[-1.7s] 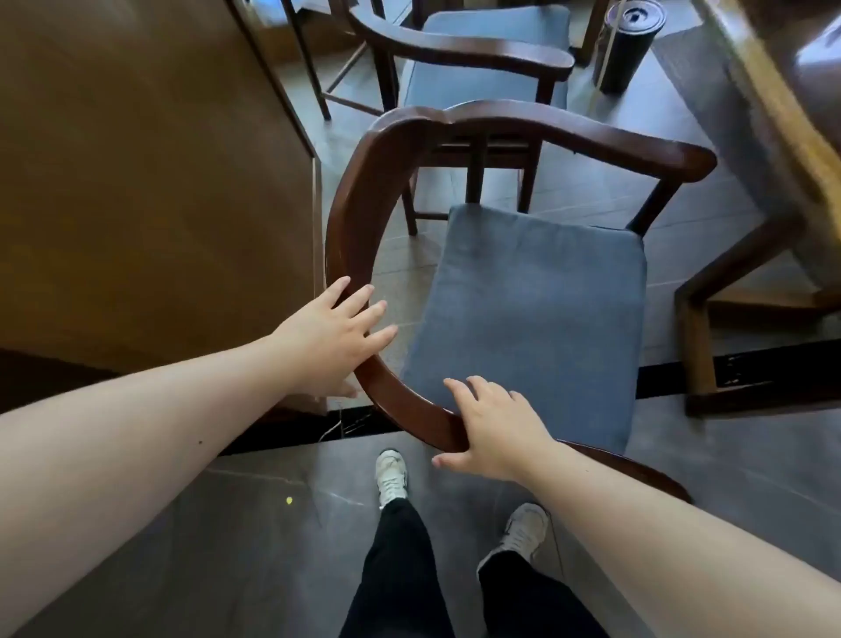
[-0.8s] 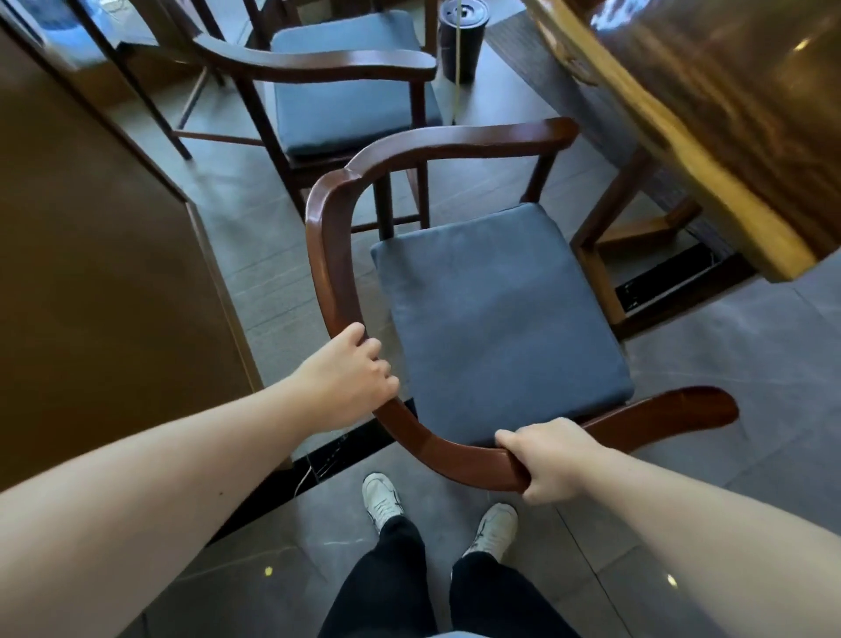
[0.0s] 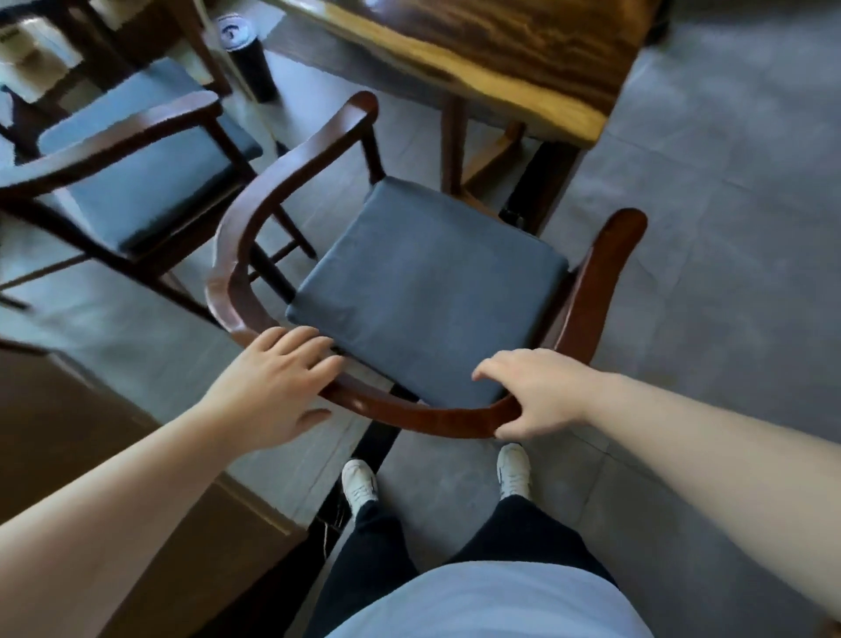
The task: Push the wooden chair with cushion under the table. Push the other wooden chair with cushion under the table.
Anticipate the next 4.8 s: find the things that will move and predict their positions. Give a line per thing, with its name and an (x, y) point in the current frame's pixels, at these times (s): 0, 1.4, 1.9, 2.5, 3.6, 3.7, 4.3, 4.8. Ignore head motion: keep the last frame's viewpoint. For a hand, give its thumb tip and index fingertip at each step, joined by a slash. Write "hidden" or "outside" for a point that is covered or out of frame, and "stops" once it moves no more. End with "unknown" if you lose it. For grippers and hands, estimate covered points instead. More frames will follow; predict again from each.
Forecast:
wooden armchair with blue cushion: (423, 289) (398, 248) (406, 235) (412, 235) stops
left hand: (326, 420)/(340, 362) (260, 302)/(266, 292) (267, 272)/(273, 259) (272, 282)/(273, 266) (44, 181)/(2, 104) (2, 176)/outside outside outside
right hand: (496, 433)/(476, 376) (403, 356)/(410, 334) (392, 337)/(401, 314) (401, 337)/(408, 314) (159, 167)/(133, 97) (136, 160)/(102, 90) outside outside

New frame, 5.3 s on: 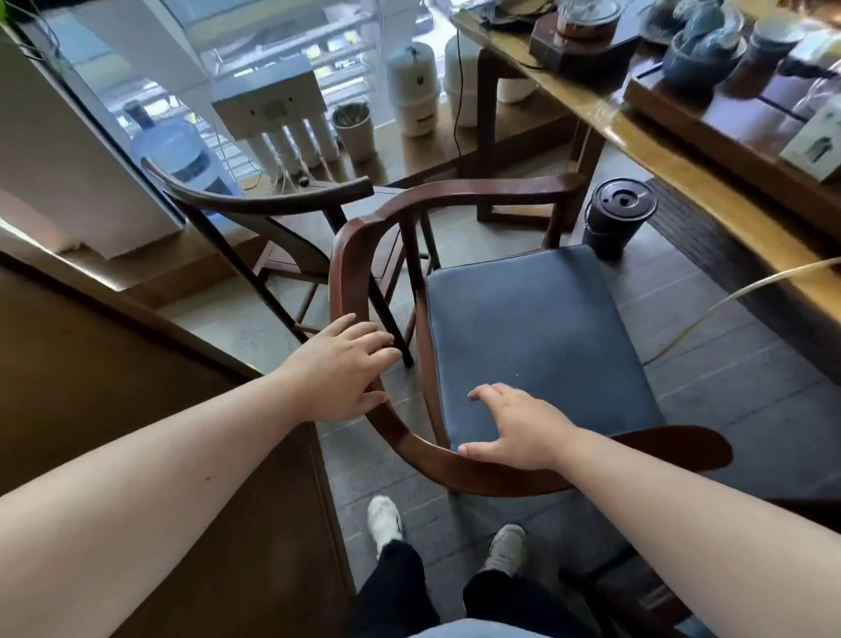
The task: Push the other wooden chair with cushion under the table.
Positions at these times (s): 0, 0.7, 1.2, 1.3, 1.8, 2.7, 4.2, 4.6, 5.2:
wooden armchair with blue cushion: (526, 349) (524, 350) (527, 355) (536, 356) (568, 358) (574, 364) (598, 374) (605, 375) (614, 383)
left hand: (395, 394)/(406, 346) (344, 374)/(372, 335) (360, 383)/(369, 355) (386, 404)/(391, 371) (475, 441)/(482, 411) (412, 348)/(423, 333) (447, 350)/(459, 334) (466, 365)/(476, 344) (463, 369)/(476, 346)
right hand: (457, 446)/(468, 391) (376, 451)/(406, 424) (406, 465)/(420, 454) (440, 483)/(447, 468) (552, 528)/(559, 508) (457, 430)/(478, 429) (492, 432)/(517, 426) (522, 448)/(546, 443) (507, 454)/(536, 447)

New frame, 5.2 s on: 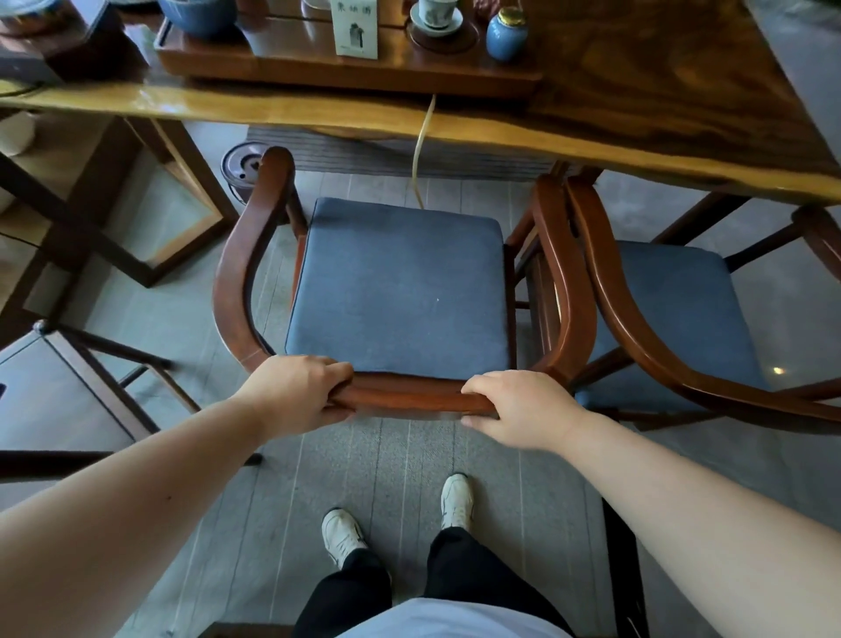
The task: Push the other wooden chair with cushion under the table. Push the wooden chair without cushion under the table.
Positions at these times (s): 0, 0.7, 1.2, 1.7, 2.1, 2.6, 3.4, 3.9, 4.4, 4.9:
wooden chair without cushion: (59, 414) (59, 414) (59, 414) (59, 414) (59, 414) outside outside outside outside outside
left hand: (353, 410)/(337, 382) (240, 452)/(179, 380) outside outside outside outside outside outside outside outside
right hand: (458, 416)/(459, 386) (328, 422)/(277, 352) (110, 434)/(11, 374) outside outside outside outside outside outside outside

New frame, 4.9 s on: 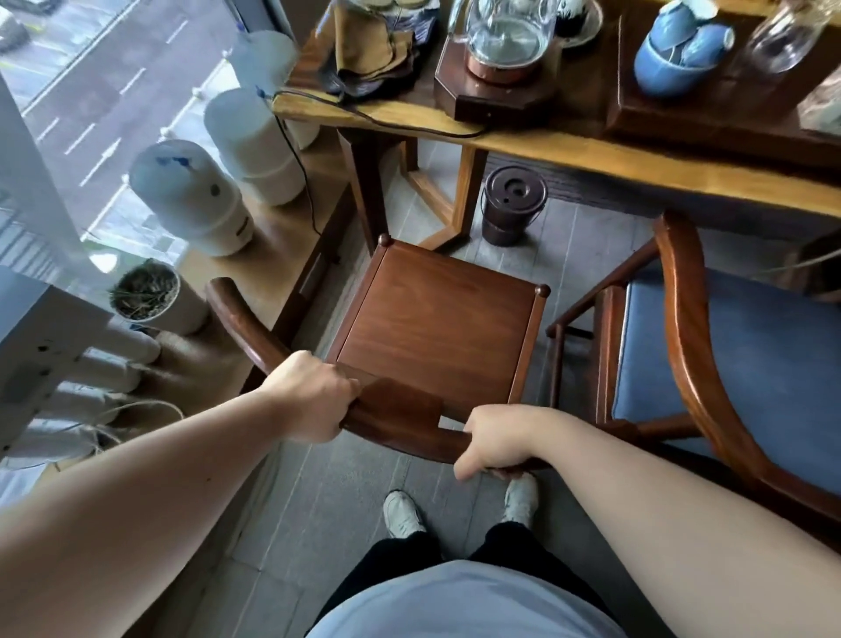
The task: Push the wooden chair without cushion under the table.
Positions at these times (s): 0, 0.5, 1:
wooden chair without cushion: (434, 335) (459, 324) (476, 326)
left hand: (337, 408)/(340, 403) (396, 389)/(396, 384) (419, 394)/(419, 389)
right hand: (459, 475)/(483, 468) (521, 446)/(540, 433) (546, 457)/(561, 448)

